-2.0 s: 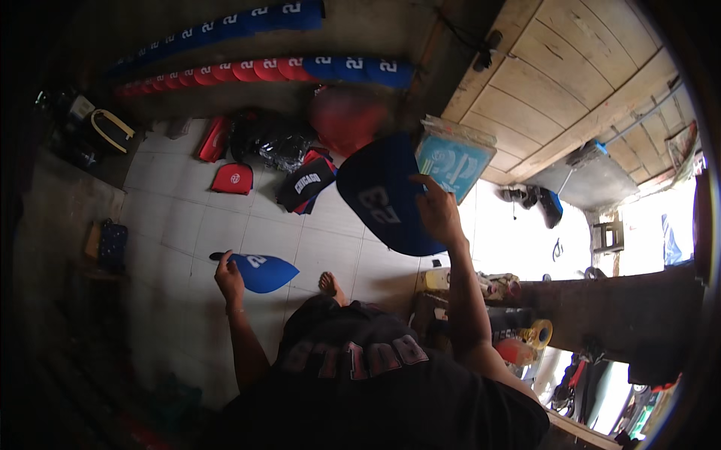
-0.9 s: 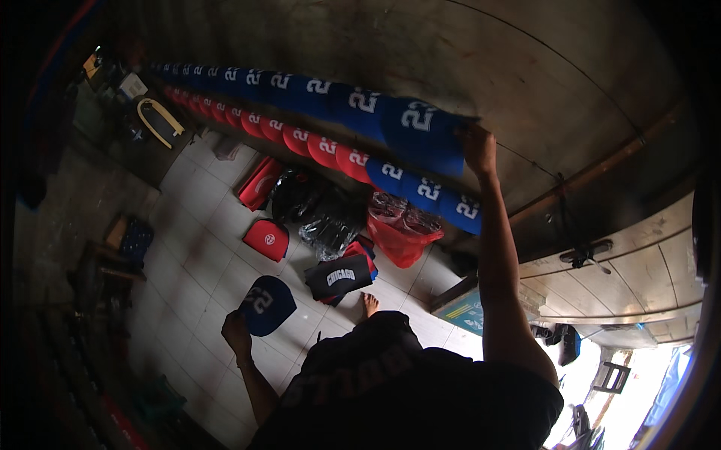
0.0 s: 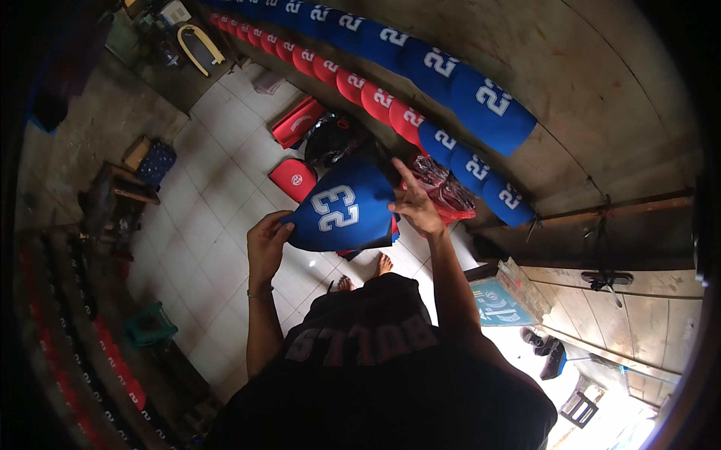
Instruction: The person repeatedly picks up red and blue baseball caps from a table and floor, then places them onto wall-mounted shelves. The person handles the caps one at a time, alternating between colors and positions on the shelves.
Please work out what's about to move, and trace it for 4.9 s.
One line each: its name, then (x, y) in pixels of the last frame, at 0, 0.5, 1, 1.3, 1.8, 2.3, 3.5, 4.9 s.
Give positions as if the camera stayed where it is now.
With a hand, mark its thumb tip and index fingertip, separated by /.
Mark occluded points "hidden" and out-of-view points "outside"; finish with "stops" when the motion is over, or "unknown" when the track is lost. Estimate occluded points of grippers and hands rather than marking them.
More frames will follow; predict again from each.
blue cap panel printed 23: (341, 208) (417, 212) (567, 158) (568, 157) (576, 192) stops
left hand: (293, 224)/(293, 213) (300, 238)/(302, 231) (384, 211)/(384, 206) (401, 227)/(401, 222) (417, 208)/(418, 205) (429, 288)/(439, 283) (368, 410)/(371, 401) (413, 437)/(412, 436)
right hand: (389, 209)/(392, 172) (454, 205)/(456, 206) (583, 175)/(586, 171) (572, 175)/(581, 168) (548, 231)/(562, 229) (330, 377)/(327, 376) outside/(310, 447) outside

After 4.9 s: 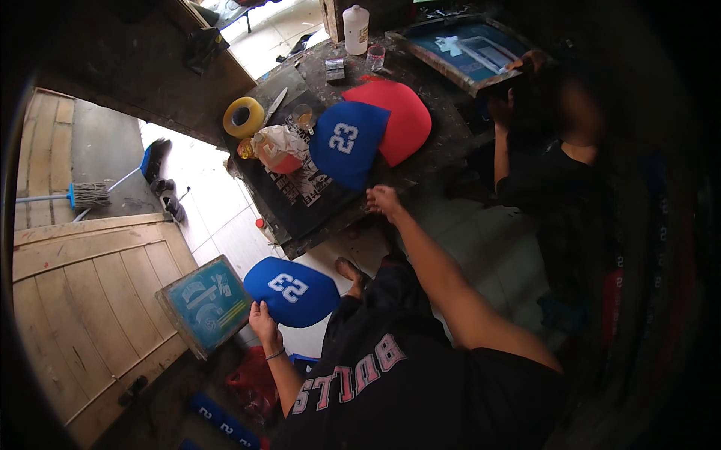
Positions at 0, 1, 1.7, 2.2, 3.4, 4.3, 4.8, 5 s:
blue cap panel printed 23: (291, 291) (275, 330) (270, 387) (285, 410) outside outside outside outside
blue cap panel printed 23: (348, 143) (293, 179) (317, 322) (295, 349) outside (320, 424) (349, 449) outside
left hand: (261, 300)/(263, 294) (254, 357)/(247, 357) (264, 394)/(256, 393) (273, 408)/(273, 408) outside/(303, 449) (368, 424)/(371, 420) outside outside
right hand: (367, 191)/(367, 193) (313, 210)/(303, 188) (310, 303)/(306, 296) (288, 333)/(288, 327) outside (324, 440)/(318, 442) outside outside

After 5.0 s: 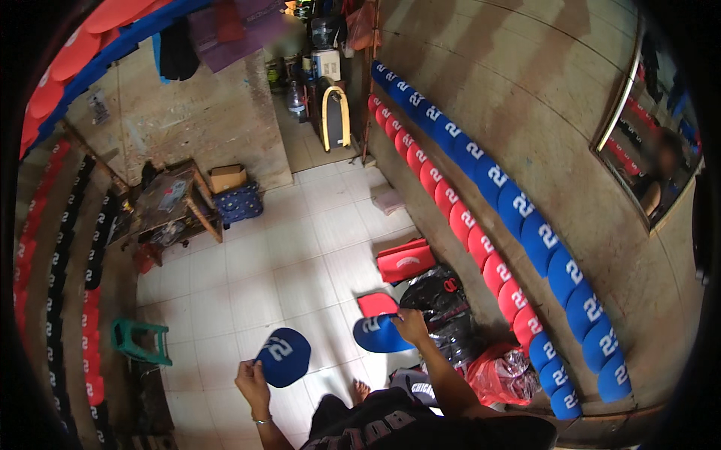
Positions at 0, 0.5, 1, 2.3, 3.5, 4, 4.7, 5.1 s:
blue cap panel printed 23: (284, 357) (270, 215) (293, 146) (337, 93) (400, 52) (401, 53) hidden hidden
blue cap panel printed 23: (381, 333) (362, 197) (373, 35) (369, 35) (369, 35) (369, 35) hidden hidden
left hand: (259, 362)/(260, 365) (256, 199)/(254, 201) (282, 129)/(279, 131) (325, 74)/(323, 76) (349, 92)/(350, 94) (363, 103)/(363, 105) (364, 195)/(364, 196) (374, 267)/(374, 263)
right hand: (392, 319)/(397, 318) (374, 190)/(380, 191) (385, 41)/(388, 39) (356, 89)/(369, 89) (402, 44)/(411, 40) (404, 72)/(417, 69) (312, 200)/(310, 213) (255, 285)/(255, 285)

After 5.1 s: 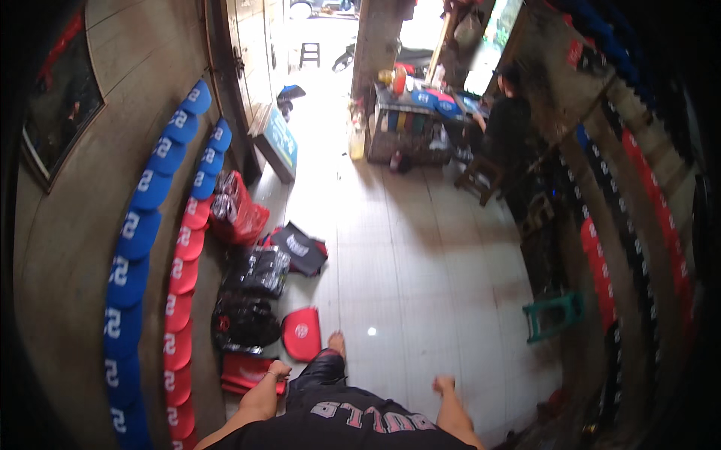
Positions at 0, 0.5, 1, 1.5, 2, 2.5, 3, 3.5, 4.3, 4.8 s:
blue cap panel printed 23: (447, 108) (447, 108) (447, 108) (447, 108) (441, 104) (441, 77) (425, 68) (417, 68) (405, 84) (403, 70)
blue cap panel printed 23: hidden hidden (469, 105) (469, 105) (469, 105) (469, 105) (469, 105) (434, 104) (425, 81) (420, 73)
left hand: (283, 368)/(280, 373) (336, 233)/(335, 238) (358, 181)/(356, 185) (379, 124)/(377, 129) (374, 126)/(372, 130) (404, 103)/(408, 108) (396, 81)/(398, 85) (397, 71)/(396, 71) (391, 105)/(389, 111) (392, 92)/(382, 95)
right hand: (425, 376)/(424, 377) (409, 301)/(406, 304) (459, 170)/(457, 170) (441, 158)/(440, 159) (441, 125)/(439, 136) (437, 103)/(437, 104) (425, 95)/(423, 98) (437, 116)/(439, 121) (430, 82)/(428, 83) (425, 92)/(424, 94)

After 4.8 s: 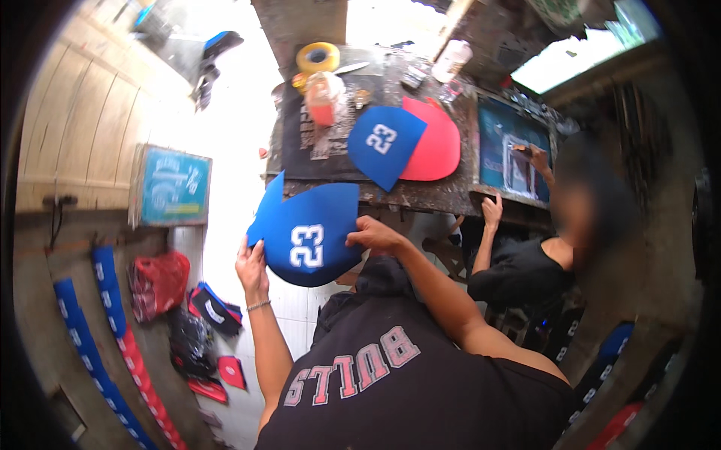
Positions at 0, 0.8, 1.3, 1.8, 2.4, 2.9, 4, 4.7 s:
blue cap panel printed 23: (383, 142) (382, 148) (379, 134) (213, 321) (203, 402) (189, 449) outside outside
blue cap panel printed 23: (266, 211) (232, 203) (202, 278) (266, 436) outside outside outside outside
blue cap panel printed 23: (310, 234) (297, 160) (238, 262) (262, 417) (288, 448) outside outside outside
left hand: (263, 242)/(250, 232) (223, 249)/(198, 242) (231, 299)/(208, 304) (265, 401)/(262, 413) outside outside outside outside
right hand: (348, 239)/(345, 240) (391, 163)/(404, 165) (370, 143)/(369, 139) (209, 306)/(197, 301) (196, 397)/(191, 397) (178, 445)/(175, 443) outside outside

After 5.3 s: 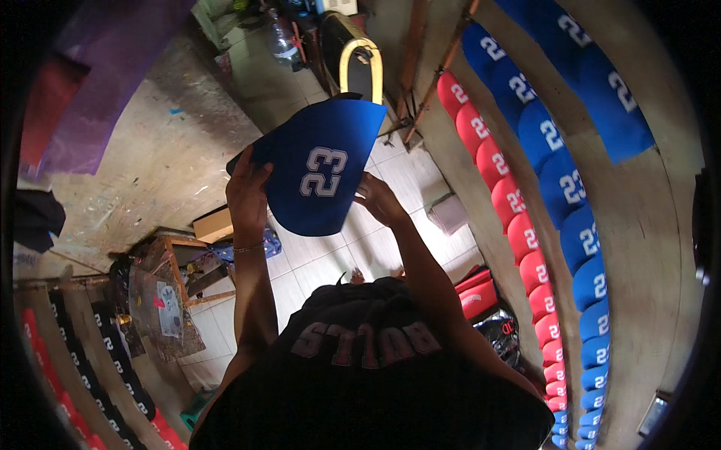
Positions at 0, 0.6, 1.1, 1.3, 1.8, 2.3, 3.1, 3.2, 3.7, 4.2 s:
blue cap panel printed 23: (242, 161) (308, 200) (382, 219) (398, 213) (418, 216) (434, 214) (448, 225) (440, 226) (468, 228) (453, 190)
blue cap panel printed 23: (318, 166) (361, 224) (685, 202) (681, 211) (692, 193) (671, 196) (654, 190) (653, 188) (650, 178) (650, 178)
left hand: (273, 170)/(257, 148) (306, 209)/(290, 194) (371, 205)/(365, 198) (391, 204)/(387, 197) (409, 209)/(405, 201) (419, 207)/(415, 199) (433, 212)/(430, 207) (429, 211)/(425, 206) (458, 204)/(467, 192) (408, 193)/(403, 167)
right hand: (365, 181)/(357, 174) (401, 223)/(400, 216) (674, 240)/(677, 232) (683, 222)/(687, 213) unknown

